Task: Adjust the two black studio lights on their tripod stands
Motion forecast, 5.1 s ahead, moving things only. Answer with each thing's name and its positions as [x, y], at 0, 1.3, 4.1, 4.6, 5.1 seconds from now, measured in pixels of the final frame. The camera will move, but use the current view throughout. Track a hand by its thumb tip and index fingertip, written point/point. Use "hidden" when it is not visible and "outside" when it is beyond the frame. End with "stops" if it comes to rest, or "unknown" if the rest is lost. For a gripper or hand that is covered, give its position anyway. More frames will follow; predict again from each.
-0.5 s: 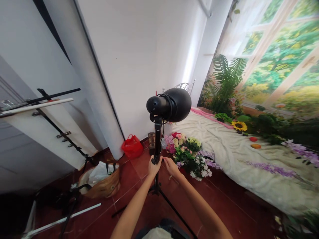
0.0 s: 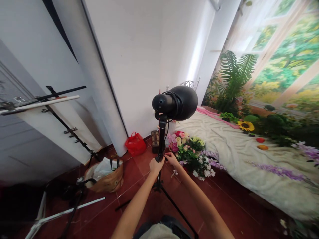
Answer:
right hand: [165, 155]/[166, 155] [169, 157]/[165, 158] [177, 197]/[176, 210] outside unknown

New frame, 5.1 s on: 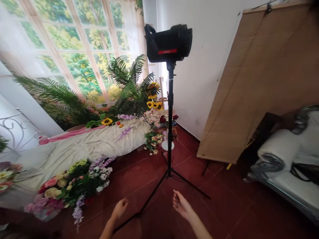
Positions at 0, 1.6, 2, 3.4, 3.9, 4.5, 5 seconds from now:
black ZHEYU studio light with red label on tripod: [169, 44] [166, 45] [166, 48] [166, 47] [167, 65] [166, 86] [166, 89]
left hand: [129, 201]/[129, 203] [174, 124]/[172, 128] [173, 124]/[171, 128] [173, 124]/[171, 128] [174, 134]/[172, 134] stops
right hand: [174, 190]/[174, 196] [175, 132]/[176, 134] [174, 132]/[176, 134] [164, 96]/[168, 93] [165, 108]/[168, 105] [167, 123]/[169, 120] [167, 125]/[169, 121]

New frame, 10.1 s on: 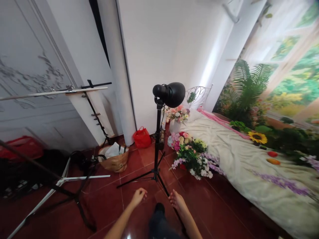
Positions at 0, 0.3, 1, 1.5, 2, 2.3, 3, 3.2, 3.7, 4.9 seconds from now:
black studio lamp with round reflector on tripod: [168, 95] [168, 95] [170, 97] [171, 96] [171, 96] [171, 96] [171, 96] [170, 96] [170, 96] [174, 35]
left hand: [149, 188]/[147, 193] [156, 149]/[155, 146] [159, 140]/[158, 140] stops

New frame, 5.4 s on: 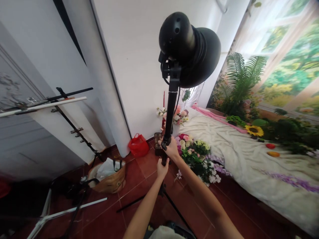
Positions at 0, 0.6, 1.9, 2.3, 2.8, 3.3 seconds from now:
black studio lamp with round reflector on tripod: [188, 51] [182, 52] [178, 50] [178, 53] [177, 56] [175, 58]
right hand: [159, 142]/[162, 141] [171, 158]/[170, 156] [169, 160]/[170, 161] [173, 168]/[170, 161] [171, 166]/[172, 164] [171, 162]/[170, 165]

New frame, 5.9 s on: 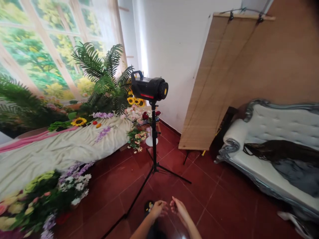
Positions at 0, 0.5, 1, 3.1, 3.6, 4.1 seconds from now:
black ZHEYU studio light with red label on tripod: [150, 88] [150, 88] [150, 90] [150, 90] [152, 39] [152, 48]
right hand: [173, 197]/[171, 204] [164, 153]/[164, 156] [159, 129]/[158, 133] [149, 126]/[151, 126] [146, 103]/[149, 106] [146, 107]/[149, 110]

